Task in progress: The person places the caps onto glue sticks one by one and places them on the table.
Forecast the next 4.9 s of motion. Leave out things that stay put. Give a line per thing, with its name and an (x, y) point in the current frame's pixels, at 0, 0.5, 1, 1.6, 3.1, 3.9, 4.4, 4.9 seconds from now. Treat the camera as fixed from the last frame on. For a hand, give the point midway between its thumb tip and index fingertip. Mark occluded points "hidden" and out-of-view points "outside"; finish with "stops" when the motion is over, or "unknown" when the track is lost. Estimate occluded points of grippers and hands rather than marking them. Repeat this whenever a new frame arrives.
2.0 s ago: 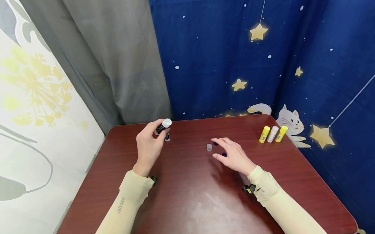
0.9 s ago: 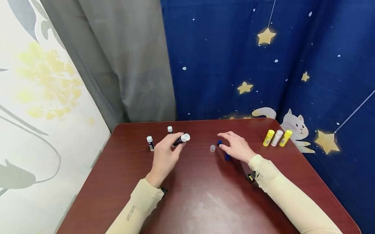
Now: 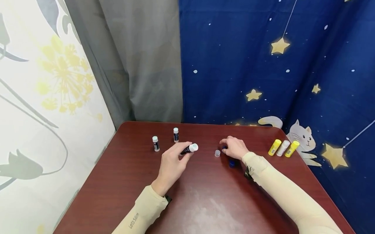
dark blue glue stick: (189, 150) (189, 149) (189, 146) (185, 138) (185, 133) (189, 135) (192, 136) (192, 137)
blue cap: (225, 148) (224, 148) (224, 145) (225, 137) (219, 128) (209, 129) (204, 131) (201, 133)
left hand: (189, 149) (190, 149) (190, 146) (186, 138) (186, 132) (189, 134) (192, 136) (193, 137)
right hand: (218, 147) (218, 149) (218, 146) (219, 139) (214, 128) (203, 129) (198, 131) (196, 133)

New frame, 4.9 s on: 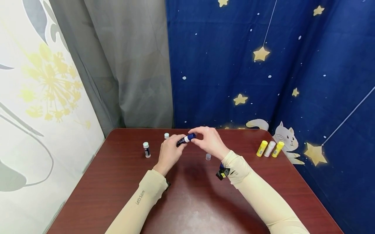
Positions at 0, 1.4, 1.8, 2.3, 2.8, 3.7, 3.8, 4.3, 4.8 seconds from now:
dark blue glue stick: (183, 141) (183, 142) (183, 141) (183, 144) (180, 140) (208, 133) (213, 132) (234, 132) (244, 136)
blue cap: (191, 136) (189, 139) (187, 139) (187, 141) (186, 136) (214, 127) (220, 126) (239, 127) (249, 130)
right hand: (186, 137) (184, 139) (183, 140) (181, 142) (182, 137) (209, 128) (214, 127) (233, 128) (243, 131)

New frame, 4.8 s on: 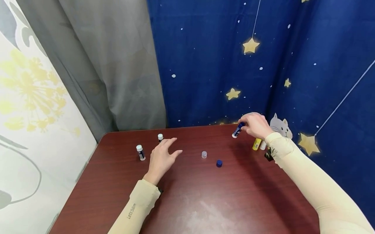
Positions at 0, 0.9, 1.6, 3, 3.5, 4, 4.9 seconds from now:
dark blue glue stick: (237, 131) (247, 141) (248, 144) (252, 145) stops
blue cap: (242, 125) (249, 134) (250, 137) (253, 138) stops
left hand: (176, 145) (176, 146) (176, 146) (175, 144) (173, 139) (174, 138) (162, 132)
right hand: (237, 126) (245, 135) (246, 138) (234, 121) (217, 119) (201, 132) (192, 144)

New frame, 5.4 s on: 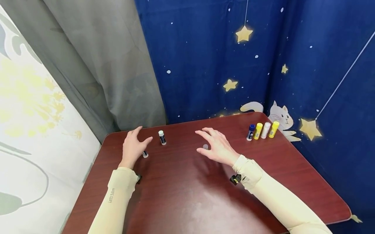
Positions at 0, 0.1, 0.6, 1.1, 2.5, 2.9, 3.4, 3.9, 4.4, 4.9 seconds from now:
dark blue glue stick: (145, 153) (145, 153) (145, 153) (144, 150) (137, 134) (145, 129) (161, 134) (174, 140) (173, 144) (172, 146)
left hand: (142, 132) (141, 135) (141, 143) (140, 147) (134, 132) (143, 128) (161, 132) (175, 139) (175, 142) (175, 144)
right hand: (193, 141) (192, 142) (194, 144) (194, 147) (194, 147) (194, 148) (196, 147) (199, 147) (201, 139) (200, 143)

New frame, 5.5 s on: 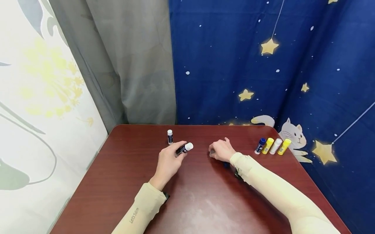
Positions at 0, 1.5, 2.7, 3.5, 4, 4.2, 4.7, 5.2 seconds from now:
clear cap: (212, 153) (221, 136) (212, 140) (203, 143) (201, 145) (201, 145) (200, 146) (198, 148)
right hand: (207, 154) (214, 136) (206, 139) (197, 142) (195, 144) (195, 144) stops

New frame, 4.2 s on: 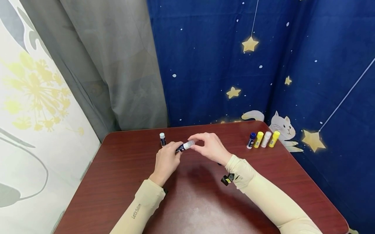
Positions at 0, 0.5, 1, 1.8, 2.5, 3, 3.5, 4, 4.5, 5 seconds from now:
dark blue glue stick: (182, 148) (182, 149) (183, 150) (183, 151) (182, 148) (190, 139) (211, 132) (225, 133) (233, 137) (240, 141)
clear cap: (190, 144) (190, 144) (188, 146) (188, 148) (189, 144) (198, 135) (218, 127) (230, 128) (237, 132) (243, 135)
right hand: (186, 144) (186, 145) (185, 147) (184, 149) (185, 145) (194, 135) (213, 128) (226, 129) (233, 132) (239, 135)

